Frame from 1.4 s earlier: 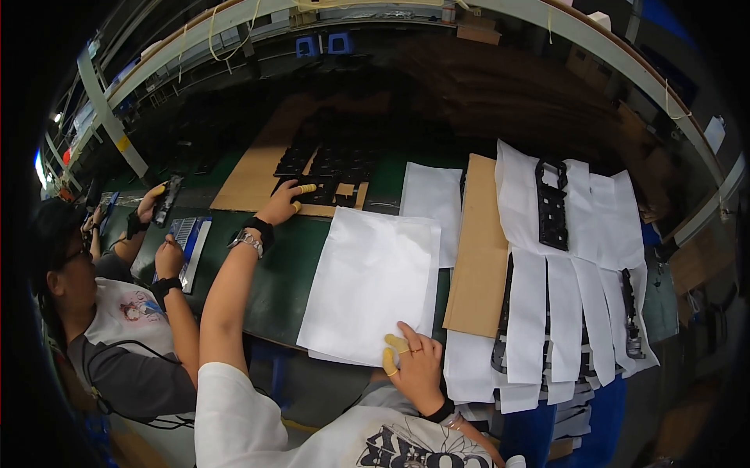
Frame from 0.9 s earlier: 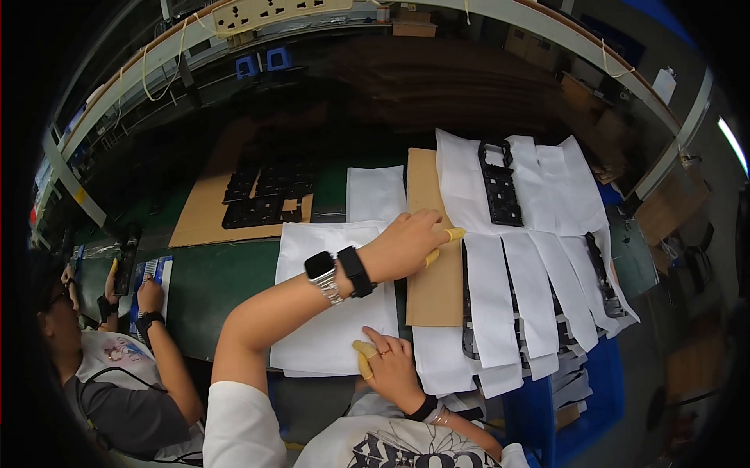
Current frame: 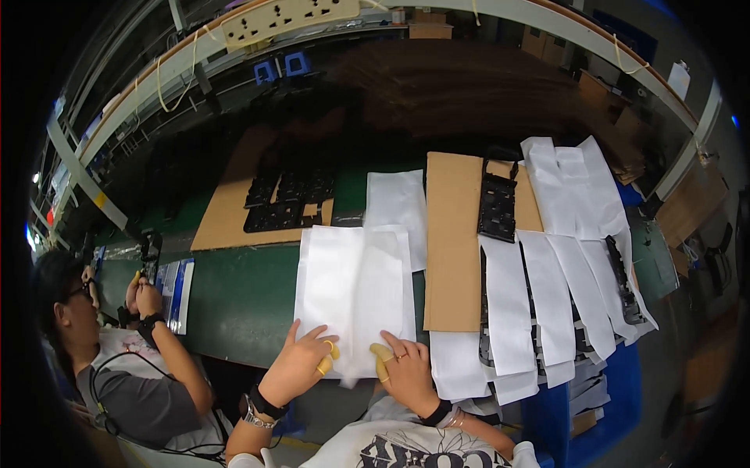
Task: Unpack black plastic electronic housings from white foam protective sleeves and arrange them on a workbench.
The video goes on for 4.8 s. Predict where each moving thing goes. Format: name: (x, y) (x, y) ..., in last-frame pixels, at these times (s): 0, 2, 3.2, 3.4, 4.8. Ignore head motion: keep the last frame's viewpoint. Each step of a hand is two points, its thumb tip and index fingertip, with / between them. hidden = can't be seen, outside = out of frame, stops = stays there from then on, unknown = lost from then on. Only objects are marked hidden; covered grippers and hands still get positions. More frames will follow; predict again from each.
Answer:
black plastic housing: (498, 197) (453, 286) (272, 205) (231, 197) hidden
black plastic housing: (486, 310) (486, 310) (486, 310) (486, 310) (447, 211)
white foam sleeve: (509, 304) (509, 304) (509, 304) (509, 304) (443, 203)
left hand: (327, 360)/(336, 344) (380, 354)/(446, 347) (293, 224)/(285, 200) (239, 213)/(230, 201) (423, 278)/(403, 218)

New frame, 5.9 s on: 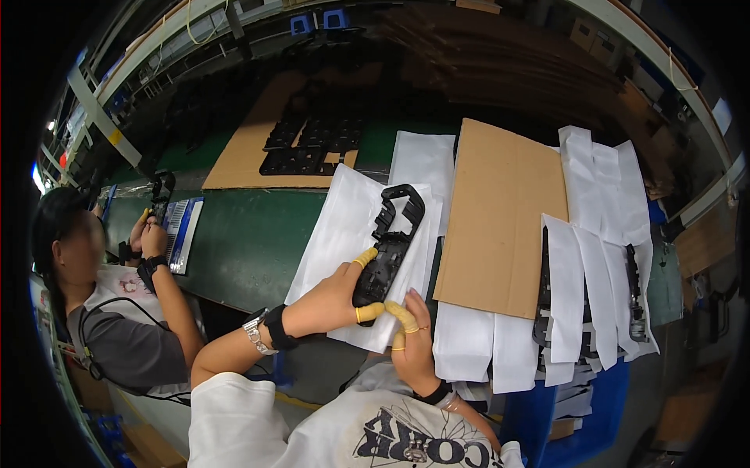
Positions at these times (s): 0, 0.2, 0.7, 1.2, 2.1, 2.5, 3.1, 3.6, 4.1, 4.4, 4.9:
black plastic housing: (388, 252) (362, 249) (371, 247) (311, 208) (247, 146) (249, 155) (249, 155) (249, 155) (249, 155) (249, 155) hidden
black plastic housing: (544, 292) (544, 292) (544, 292) (544, 292) (544, 292) (544, 292) (519, 293) (524, 191) (322, 250) (355, 256) (335, 261)
white foam sleeve: (565, 290) (565, 290) (565, 290) (565, 290) (565, 290) (565, 290) (526, 283) (529, 174) (338, 256) (360, 261) (354, 261)
left hand: (379, 305)/(369, 251) (353, 287)/(359, 237) (317, 334)/(398, 268) (282, 183)/(399, 165) (257, 162)/(248, 141) (509, 275)/(532, 269) (501, 287)/(531, 282) (500, 259)/(492, 164) (312, 225)/(356, 240) (364, 260)/(343, 237) (323, 292)/(300, 237)
right hand: (397, 329)/(387, 306) (385, 328)/(387, 316) (385, 324)/(400, 295) (401, 331)/(397, 301) (383, 328)/(382, 301) (373, 325)/(376, 298) (371, 325)/(376, 302) (376, 326)/(378, 309) (379, 323)/(385, 298) (381, 325)/(392, 294) (387, 321)/(390, 295)

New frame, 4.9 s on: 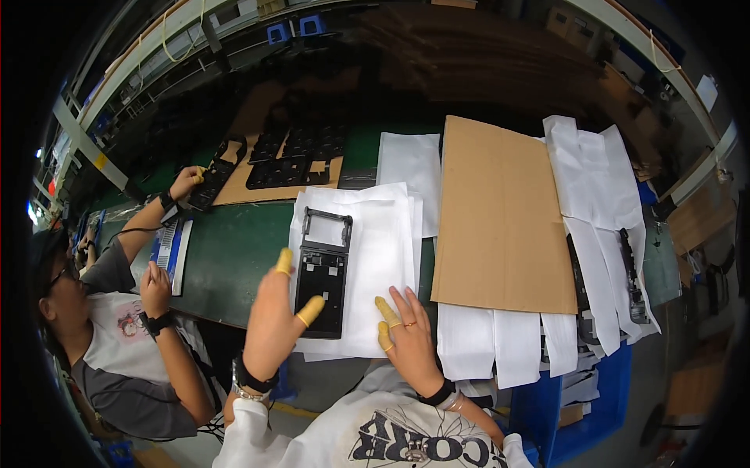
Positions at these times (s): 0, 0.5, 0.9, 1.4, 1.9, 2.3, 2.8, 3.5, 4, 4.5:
black plastic housing: (323, 274) (321, 273) (346, 275) (359, 252) (348, 250) (344, 246) (270, 221) (227, 172) stops
left hand: (315, 305)/(286, 253) (310, 293)/(306, 272) (323, 297)/(321, 262) (333, 277)/(334, 249) (313, 238)/(337, 230) (303, 234)/(329, 233) (259, 223)/(263, 194) (425, 219)/(434, 199) (552, 283)/(567, 271) (539, 293)/(576, 264)
right hand: (383, 328)/(383, 302) (373, 333)/(380, 306) (377, 336)/(382, 305) (377, 343)/(383, 308) (377, 334)/(385, 304) unknown

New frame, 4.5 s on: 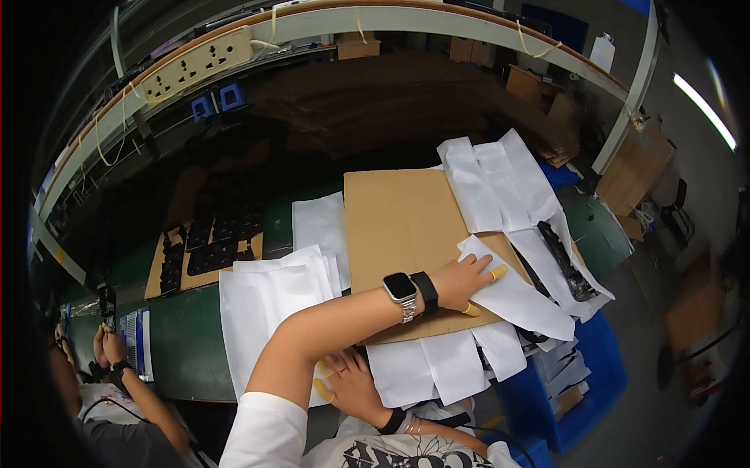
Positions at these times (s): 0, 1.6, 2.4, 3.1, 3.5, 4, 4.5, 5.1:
black plastic housing: (513, 292) (264, 336) (269, 322) (255, 304) (261, 308) (269, 300) (199, 251) (170, 262)
white foam sleeve: (518, 290) (281, 336) stops
left hand: (471, 308)/(500, 270) (268, 362)/(248, 362) (264, 343)/(265, 311) (228, 312)/(250, 308) (237, 318)/(261, 313) (267, 332)/(270, 297) (196, 283)/(183, 250) (205, 251)/(206, 230)
right hand: (318, 385)/(319, 358) (322, 383)/(324, 361) (339, 385)/(332, 362) (346, 379)/(327, 353) (345, 378)/(327, 352) (344, 379)/(330, 355) (347, 377)/(326, 352) (334, 383)/(317, 356)

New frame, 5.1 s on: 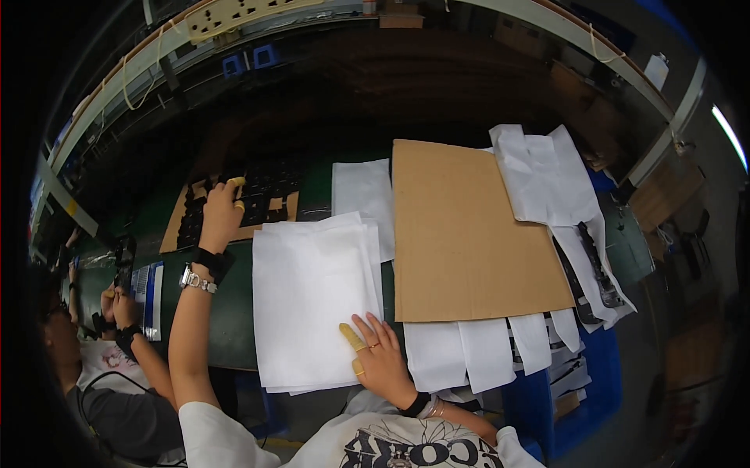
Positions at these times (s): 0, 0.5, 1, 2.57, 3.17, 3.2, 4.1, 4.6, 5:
black plastic housing: hidden hidden (493, 240) (260, 281) (308, 265) (308, 268) (304, 294) (221, 310) (239, 302)
white foam sleeve: (518, 174) (515, 176) (485, 224) (310, 296) stops
left hand: (235, 205)/(239, 182) (532, 216)/(526, 199) (448, 273)/(439, 240) (243, 304)/(244, 303) (293, 348)/(292, 303) (295, 347)/(295, 302) (310, 318)/(335, 289) (300, 335)/(317, 354) (310, 335)/(319, 350)
right hand: (359, 358)/(345, 328) (349, 365)/(340, 337) (357, 355)/(348, 324) (351, 357)/(346, 336) (351, 363)/(350, 341) (349, 365)/(349, 343) (351, 357)/(354, 338) stops

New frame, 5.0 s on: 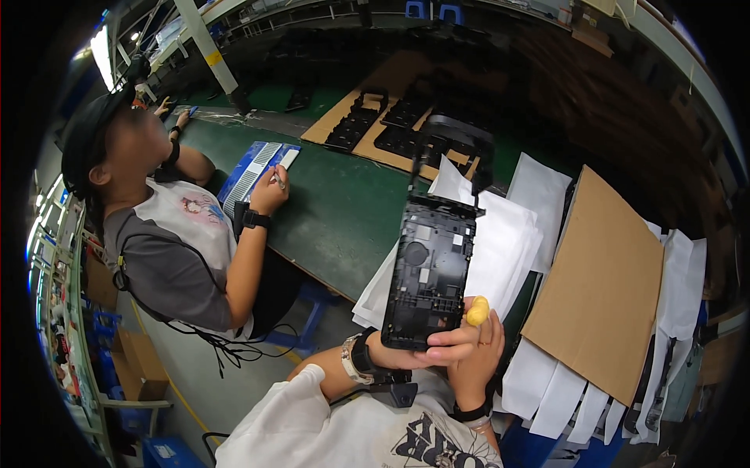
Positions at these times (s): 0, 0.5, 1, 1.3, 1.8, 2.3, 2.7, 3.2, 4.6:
black plastic housing: (436, 240) (277, 142) (263, 137) (370, 111) (363, 110) (371, 116) (361, 123) stops
black plastic housing: hidden hidden hidden hidden hidden hidden hidden (644, 300) (438, 247)
white foam sleeve: (676, 281) (676, 281) (676, 281) (676, 281) (676, 281) (676, 281) (676, 281) (664, 265) (456, 270)
left hand: (457, 304)/(457, 323) (263, 177)/(276, 178) (275, 173)/(265, 162) (349, 162)/(350, 141) (348, 141)/(350, 130) (385, 127)/(380, 116) (634, 289)/(647, 286) (646, 309)/(640, 282) (393, 278)/(400, 247)

